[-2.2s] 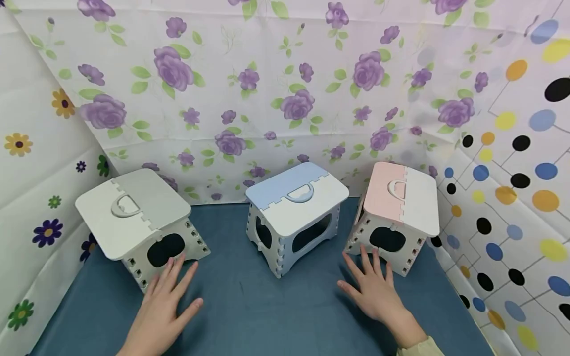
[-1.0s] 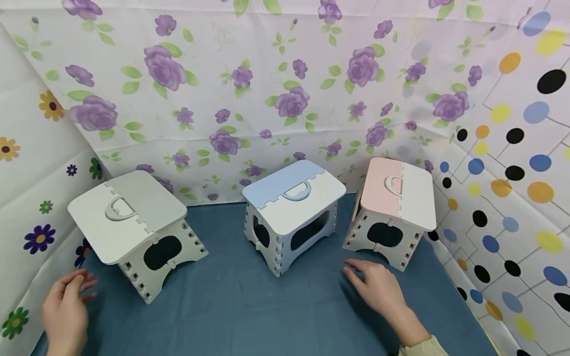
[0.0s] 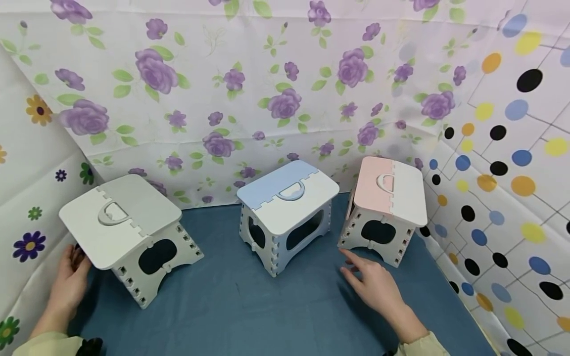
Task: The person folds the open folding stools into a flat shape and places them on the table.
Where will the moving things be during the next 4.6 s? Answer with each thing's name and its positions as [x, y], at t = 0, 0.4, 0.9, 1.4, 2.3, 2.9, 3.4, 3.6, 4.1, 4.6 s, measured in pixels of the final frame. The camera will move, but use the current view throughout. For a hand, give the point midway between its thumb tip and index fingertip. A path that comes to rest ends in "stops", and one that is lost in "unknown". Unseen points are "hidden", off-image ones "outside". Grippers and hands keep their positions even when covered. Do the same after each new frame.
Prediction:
grey and white folding stool: [129, 235] [129, 235] [129, 236] [128, 236] [122, 245] [124, 251] [124, 256] [125, 259] [126, 260] [136, 261]
left hand: [80, 245] [85, 236] [88, 233] [92, 237] [86, 255] [90, 269] [97, 281] [99, 286] [104, 289] [118, 298]
right hand: [335, 257] [336, 260] [335, 263] [334, 264] [326, 268] [309, 274] [297, 279] [290, 281] [268, 291] [248, 291]

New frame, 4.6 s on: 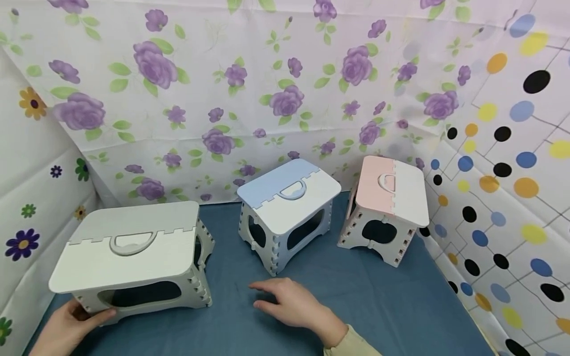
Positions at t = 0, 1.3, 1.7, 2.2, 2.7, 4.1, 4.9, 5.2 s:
grey and white folding stool: [134, 260] [142, 261] stops
left hand: [115, 298] [126, 310] stops
right hand: [248, 291] [209, 285] [209, 283] [207, 283] [206, 286] stops

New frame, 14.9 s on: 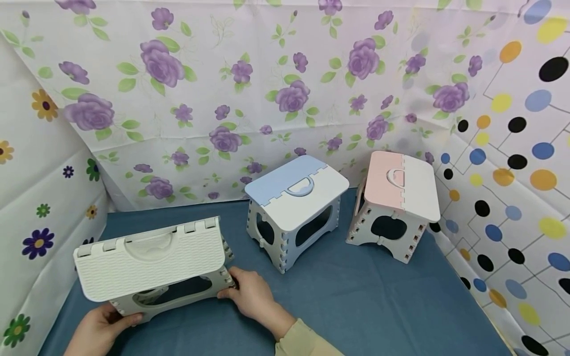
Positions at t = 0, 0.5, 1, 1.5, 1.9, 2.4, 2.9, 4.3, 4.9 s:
left hand: [145, 305] [144, 305] [144, 306] [144, 306] [144, 306] [144, 307] [136, 296] [139, 303] [124, 294]
right hand: [219, 285] [218, 286] [218, 286] [218, 286] [218, 287] [219, 287] [225, 275] [221, 280] [213, 281]

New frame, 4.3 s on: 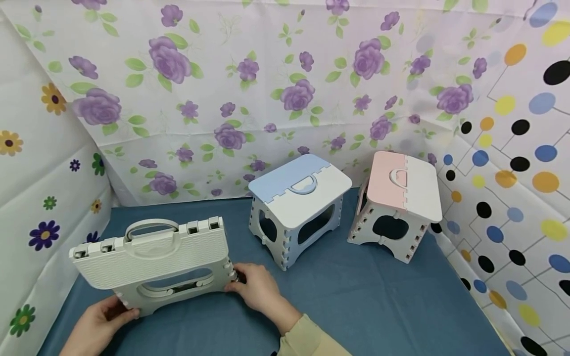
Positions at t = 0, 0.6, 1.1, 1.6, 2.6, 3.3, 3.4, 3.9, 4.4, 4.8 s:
grey and white folding stool: [159, 265] [162, 252] [169, 258] [168, 267] [155, 262] [149, 256] stops
left hand: [142, 297] [127, 288] [117, 290] unknown
right hand: [224, 276] [216, 276] [209, 284] [207, 287] [195, 285] [188, 280] [188, 280] [199, 280] [252, 267] [309, 230]

